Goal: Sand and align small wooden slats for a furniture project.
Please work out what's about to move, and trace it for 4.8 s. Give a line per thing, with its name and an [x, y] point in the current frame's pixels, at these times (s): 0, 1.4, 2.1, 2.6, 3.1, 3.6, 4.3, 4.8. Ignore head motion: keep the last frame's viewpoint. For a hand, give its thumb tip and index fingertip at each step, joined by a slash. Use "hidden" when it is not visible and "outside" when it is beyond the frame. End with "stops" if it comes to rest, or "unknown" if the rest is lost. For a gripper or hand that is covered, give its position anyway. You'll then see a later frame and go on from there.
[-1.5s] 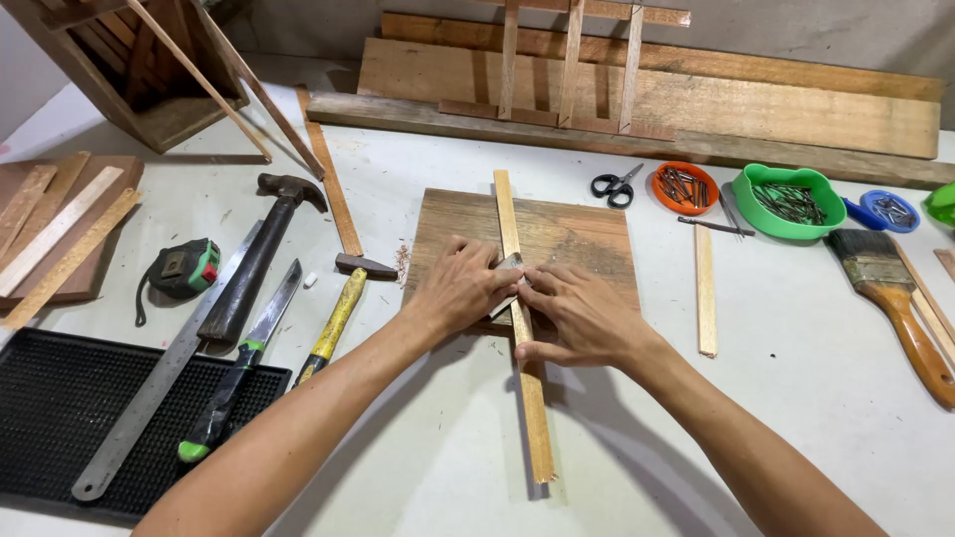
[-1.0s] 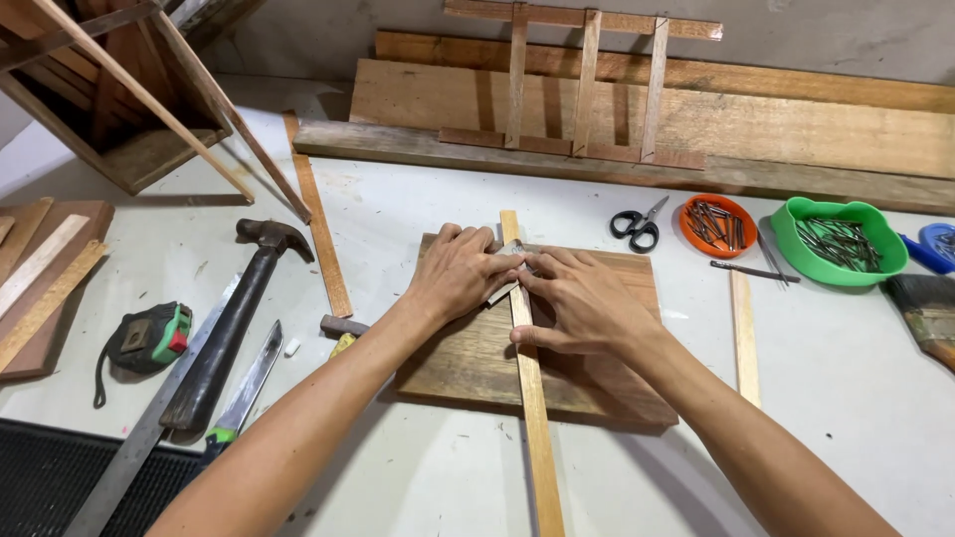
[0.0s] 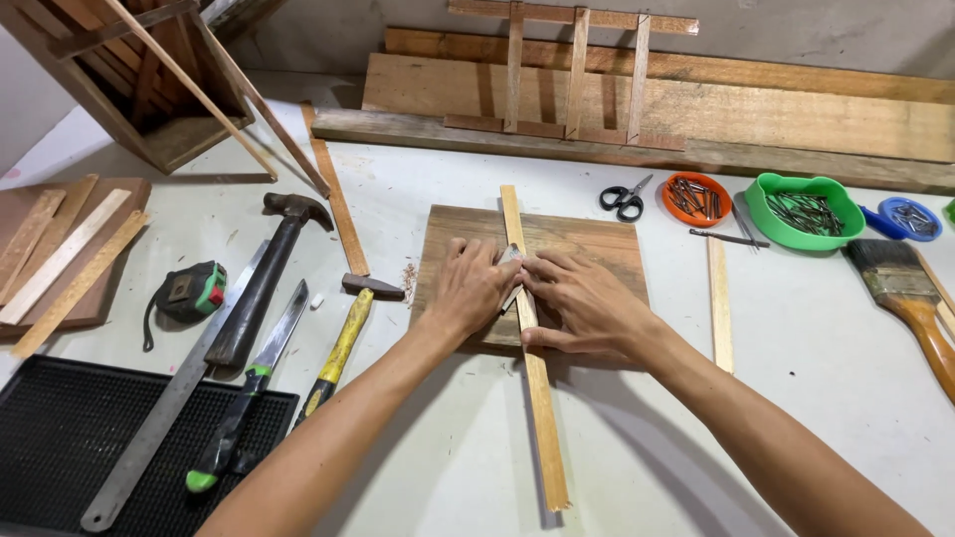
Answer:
long pale wooden slat: [531, 336] [527, 303] [526, 333] [526, 333] [524, 331] [519, 311] [525, 323] [531, 325]
folded reddish sandpaper: [510, 277] [497, 219] [380, 299] [373, 308] [365, 316] stops
left hand: [520, 276]/[512, 267] [501, 192]/[505, 182] [370, 286]/[376, 273] [426, 280]/[417, 248] [516, 271]/[499, 247] [522, 254]/[505, 228] [508, 295]/[500, 286] [548, 339]/[521, 308]
right hand: [520, 341]/[527, 269] [507, 264]/[515, 202] [409, 361]/[381, 295] [488, 314]/[476, 249] [528, 308]/[525, 234] [521, 292]/[522, 215] [549, 288]/[494, 275] [564, 279]/[530, 265]

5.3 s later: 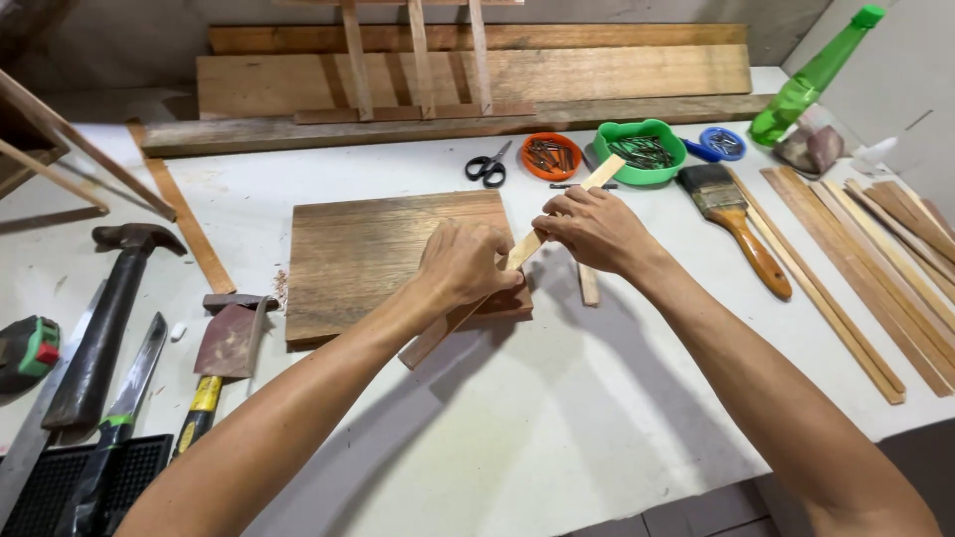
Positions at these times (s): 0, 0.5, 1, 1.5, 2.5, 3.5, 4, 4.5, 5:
long pale wooden slat: [516, 258] [507, 251] [511, 265] [481, 235] [409, 312] [419, 304] [419, 304] [419, 304] [412, 313]
folded reddish sandpaper: [230, 340] [230, 340] [230, 340] [230, 340] [230, 340] [234, 299] [262, 273] [414, 287] [409, 261]
left hand: [512, 277]/[506, 261] [489, 261]/[484, 246] [441, 265]/[438, 259] [412, 224]/[406, 224] [398, 252]/[393, 224] [247, 335]/[200, 270] [285, 306]/[256, 253] [401, 293]/[406, 279] [388, 271]/[400, 255]
right hand: [550, 238]/[541, 227] [539, 255]/[538, 240] [493, 267]/[486, 252] [459, 237]/[454, 226] [398, 271]/[409, 255] [272, 304]/[218, 275] [282, 264]/[277, 260] [427, 303]/[425, 291] [417, 270]/[417, 259]

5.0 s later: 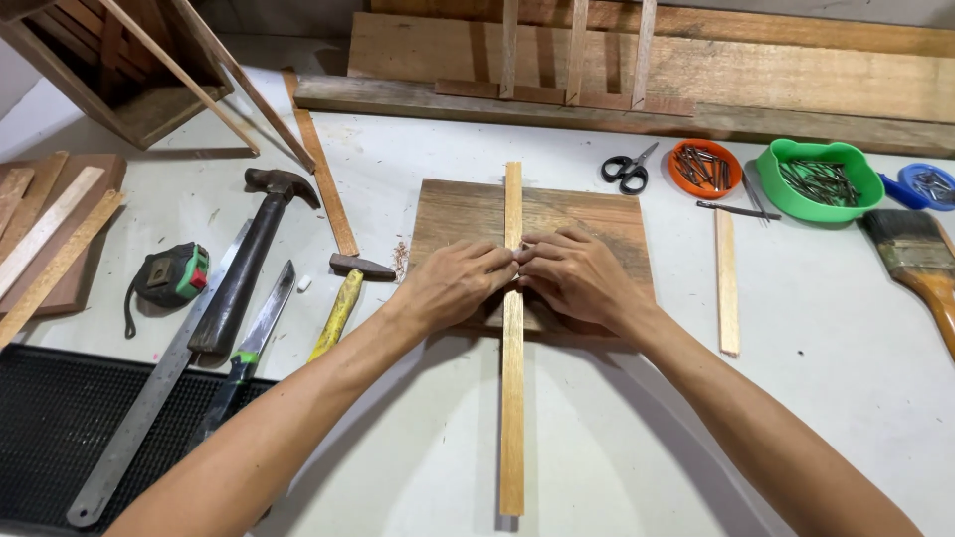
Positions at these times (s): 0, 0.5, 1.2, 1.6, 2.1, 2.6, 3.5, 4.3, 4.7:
long pale wooden slat: [513, 325] [512, 301] [519, 327] [516, 325] [512, 308] [511, 312] [516, 322] [511, 309] [514, 328]
folded reddish sandpaper: [516, 270] [514, 199] [516, 289] [516, 271] [512, 198] [509, 209] [518, 242] [516, 188] [519, 256]
left hand: [495, 278]/[509, 263] [501, 207]/[511, 197] [497, 312]/[504, 294] [494, 291]/[501, 270] [498, 206]/[506, 197] [499, 214]/[504, 209] [505, 257]/[512, 244] [512, 200]/[516, 192] [507, 273]/[521, 263]
right hand: [525, 281]/[527, 270] [508, 268]/[520, 198] [513, 367]/[527, 299] [512, 340]/[522, 265] [510, 273]/[517, 181] [513, 286]/[519, 202] [526, 316]/[527, 242] [517, 257]/[529, 187] [518, 347]/[527, 255]

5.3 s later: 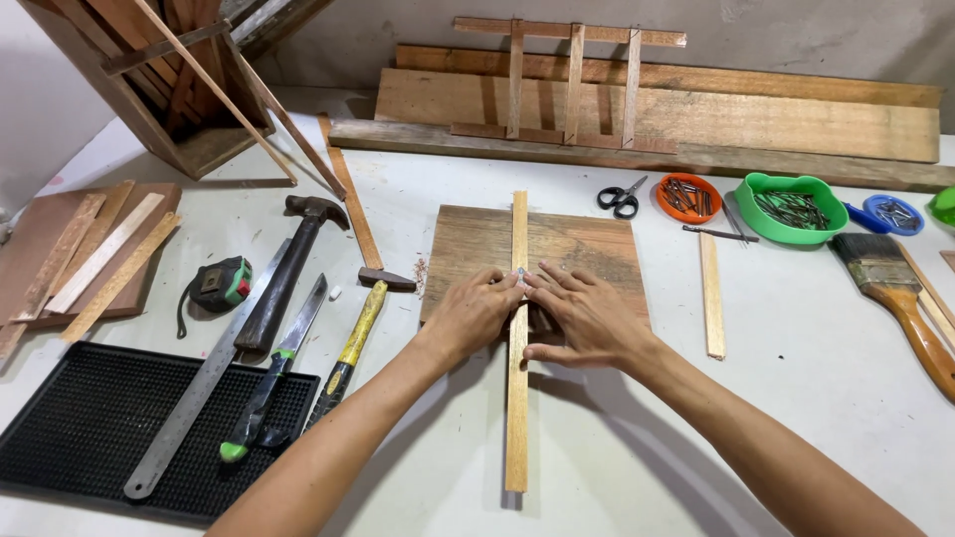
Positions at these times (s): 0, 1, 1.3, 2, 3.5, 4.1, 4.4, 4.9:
long pale wooden slat: [518, 331] [518, 315] [523, 328] [519, 322] [515, 325] [512, 300] [514, 315] [519, 334]
folded reddish sandpaper: [521, 283] [521, 225] [526, 276] [523, 242] [522, 252] [521, 193] [522, 221] [522, 296]
left hand: [511, 298]/[516, 292] [516, 238]/[519, 234] [518, 294]/[525, 287] [510, 257]/[518, 251] [509, 268]/[519, 260] [515, 205]/[523, 196] [516, 234]/[523, 222] [508, 318]/[518, 306]
right hand: [524, 359]/[533, 280] [519, 288]/[528, 223] [526, 353]/[535, 276] [519, 304]/[532, 242] [518, 308]/[529, 253] [515, 270]/[531, 200] [516, 294]/[531, 224] [520, 378]/[532, 299]

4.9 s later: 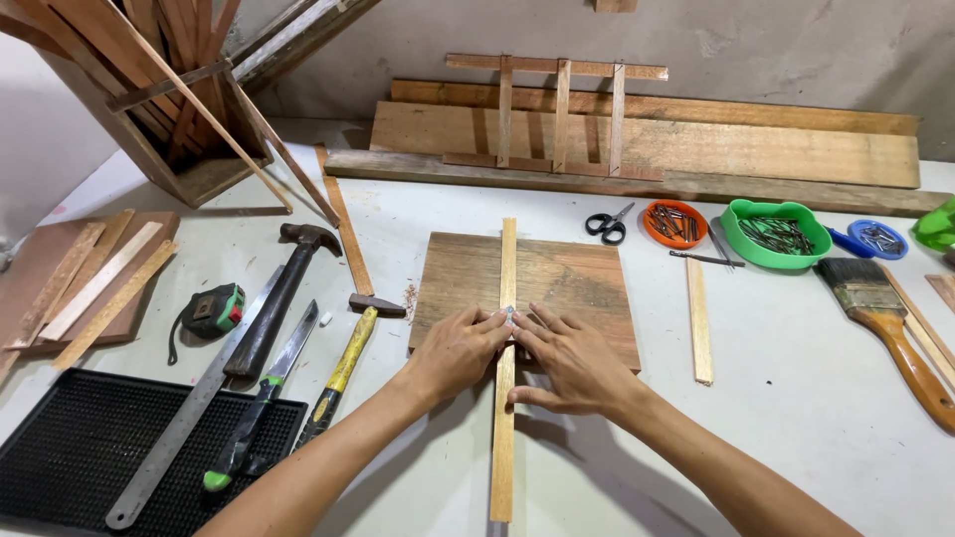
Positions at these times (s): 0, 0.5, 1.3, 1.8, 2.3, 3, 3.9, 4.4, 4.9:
long pale wooden slat: [506, 359] [501, 332] [502, 348] [514, 352] [502, 343] [502, 343] [495, 348] [463, 336] [453, 333]
folded reddish sandpaper: [509, 321] [506, 259] [507, 268] [519, 319] [410, 291] [353, 332] [325, 328] stops
left hand: [495, 343]/[505, 331] [494, 271]/[500, 263] [500, 286]/[509, 275] [512, 338]/[520, 325] [392, 309]/[387, 305] [355, 346]/[344, 328] [506, 332]/[491, 313] [470, 311]/[465, 297] [474, 332]/[454, 312]
right hand: [507, 403]/[519, 324] [496, 321]/[516, 258] [504, 320]/[512, 269] [538, 361]/[530, 323] [418, 294]/[414, 289] [375, 347]/[365, 303] [517, 346]/[514, 293] [486, 343]/[480, 284] [485, 352]/[473, 293]

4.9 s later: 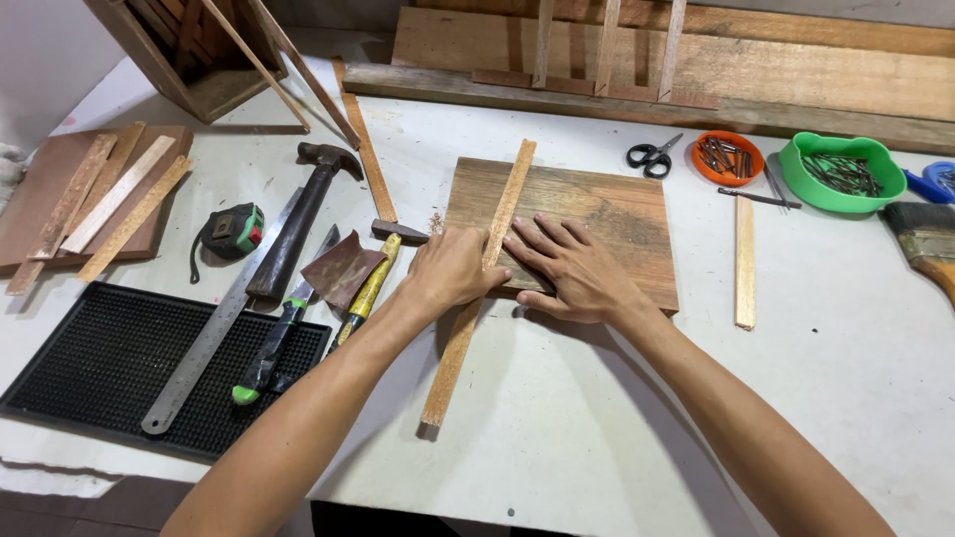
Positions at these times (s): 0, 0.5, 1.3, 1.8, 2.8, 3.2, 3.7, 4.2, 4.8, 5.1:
long pale wooden slat: [482, 277] [562, 268] [820, 329] [810, 329] [829, 336] [829, 336] hidden hidden hidden hidden
reddish-brown wooden slat: [69, 201] [69, 201] [69, 201] [69, 201] [69, 201] [69, 201] [69, 201] [69, 201] [57, 178] [33, 171]
left hand: [504, 278]/[484, 254] [565, 251]/[563, 229] [819, 309]/[787, 266] [808, 320]/[780, 269] [632, 255]/[596, 267] [429, 258]/[405, 262] [215, 299]/[190, 306] [55, 237]/[32, 247] [63, 202]/[31, 213] [37, 194]/[19, 209]
right hand: [515, 300]/[506, 236] [580, 263]/[579, 204] [823, 319]/[808, 257] [812, 333]/[797, 275] [661, 271]/[661, 246] [464, 260]/[454, 238] [264, 273]/[250, 251] [111, 210]/[93, 201] [77, 169]/[64, 166] [62, 169]/[29, 151]

